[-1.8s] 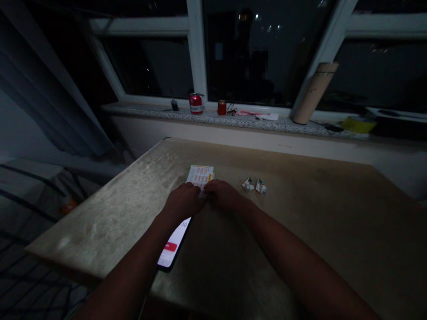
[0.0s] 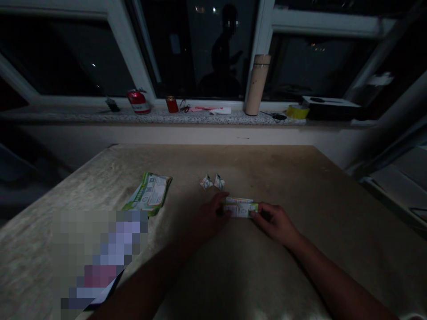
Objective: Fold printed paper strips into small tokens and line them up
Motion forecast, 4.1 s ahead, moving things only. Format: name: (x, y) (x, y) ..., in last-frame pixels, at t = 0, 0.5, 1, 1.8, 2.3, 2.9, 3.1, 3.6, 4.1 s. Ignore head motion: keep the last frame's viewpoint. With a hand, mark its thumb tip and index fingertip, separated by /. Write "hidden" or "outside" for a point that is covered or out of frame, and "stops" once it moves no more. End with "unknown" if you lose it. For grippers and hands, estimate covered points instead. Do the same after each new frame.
left hand: (229, 212)/(229, 196) (230, 212)/(226, 194) (231, 216)/(231, 215) (236, 232)/(247, 222) (240, 234)/(247, 222) stops
right hand: (252, 214)/(256, 220) (253, 212)/(252, 202) (250, 213)/(249, 212) (255, 216)/(248, 210) (258, 210)/(250, 195) (258, 210)/(253, 192) (259, 212)/(253, 192) (260, 213)/(253, 192) (257, 216)/(246, 209)

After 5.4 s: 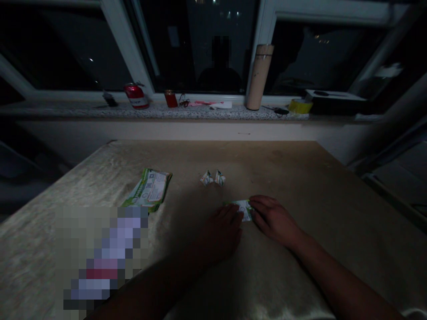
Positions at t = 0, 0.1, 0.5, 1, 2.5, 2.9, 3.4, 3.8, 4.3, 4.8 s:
left hand: (241, 230)/(244, 215) (241, 230)/(243, 215) (240, 231)/(244, 216) (238, 229)/(240, 217) (244, 221)/(239, 214) (235, 222)/(234, 212) (226, 222)/(229, 210) (228, 227)/(230, 210) (228, 217)/(229, 214) (231, 212)/(230, 215)
right hand: (253, 214)/(246, 205) (251, 214)/(246, 205) (242, 208)/(246, 209) (242, 216)/(245, 208) (254, 219)/(247, 205) (254, 219)/(247, 205) (254, 219)/(247, 204) (254, 225)/(247, 205) (253, 214)/(246, 210) (255, 201)/(254, 196)

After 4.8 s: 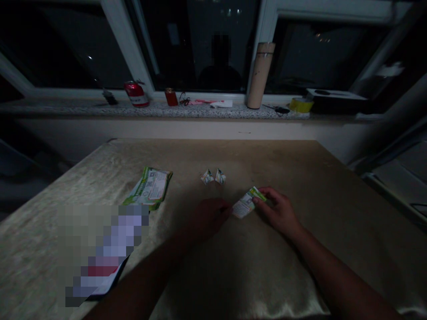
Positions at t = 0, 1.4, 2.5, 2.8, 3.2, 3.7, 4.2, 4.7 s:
green and white printed paper slip: (247, 203) (234, 210) (233, 209) (233, 210) (234, 210) (234, 207) (235, 204) (237, 207)
left hand: (231, 210)/(231, 214) (226, 218)/(227, 210) (226, 222)/(225, 197) (227, 233)/(226, 197) (230, 225)/(230, 218) (227, 218)/(227, 217) (225, 212)/(227, 197) (228, 210)/(231, 204)
right hand: (255, 200)/(254, 195) (243, 229)/(237, 217) (241, 226)/(235, 218) (241, 226)/(235, 219) (241, 230)/(234, 213) (243, 218)/(236, 216) (243, 206)/(245, 208) (242, 203)/(244, 202)

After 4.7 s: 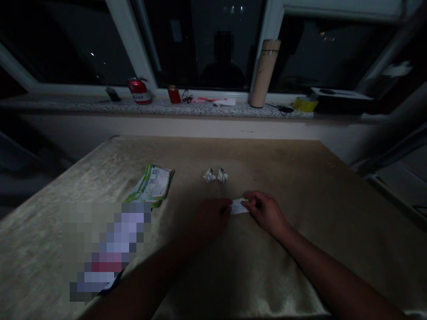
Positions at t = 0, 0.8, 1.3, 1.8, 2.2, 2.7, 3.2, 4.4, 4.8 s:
left hand: (229, 209)/(232, 203) (235, 211)/(234, 208) (232, 204)/(233, 202) (238, 208)/(238, 207) stops
right hand: (244, 202)/(245, 201) (241, 211)/(239, 206) (246, 208)/(241, 202) (247, 209)/(245, 205) (249, 208)/(248, 204) stops

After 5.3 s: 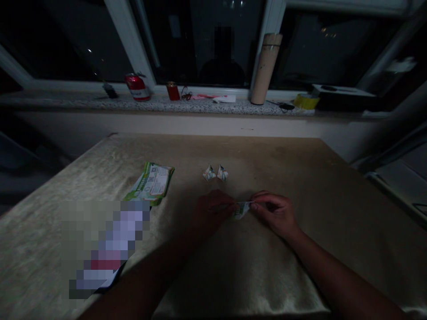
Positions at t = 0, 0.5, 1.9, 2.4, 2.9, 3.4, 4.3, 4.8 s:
left hand: (237, 206)/(236, 207) (236, 205)/(237, 206) (235, 204)/(236, 206) (235, 204)/(235, 206) (235, 203)/(234, 204) (233, 201)/(232, 201) (229, 195)/(228, 197) (237, 213)/(241, 197)
right hand: (252, 205)/(251, 204) (251, 205)/(251, 203) (252, 205)/(248, 205) (250, 206)/(248, 208) (249, 207)/(246, 207) (248, 208)/(246, 211) (247, 207)/(249, 216) (252, 200)/(253, 212)

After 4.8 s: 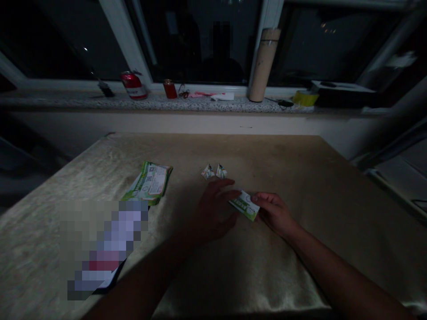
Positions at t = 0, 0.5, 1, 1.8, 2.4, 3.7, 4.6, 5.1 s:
left hand: (236, 212)/(239, 196) (240, 212)/(242, 212) (237, 208)/(236, 212) (235, 203)/(234, 205) (235, 202)/(234, 204) (237, 211)/(240, 209) (240, 214)/(241, 212) (244, 207)/(242, 210)
right hand: (251, 198)/(252, 210) (248, 223)/(247, 206) (255, 200)/(255, 200) (252, 202)/(254, 199) (252, 201)/(253, 200) (251, 200)/(251, 205) (251, 201)/(251, 206) (250, 203)/(250, 210)

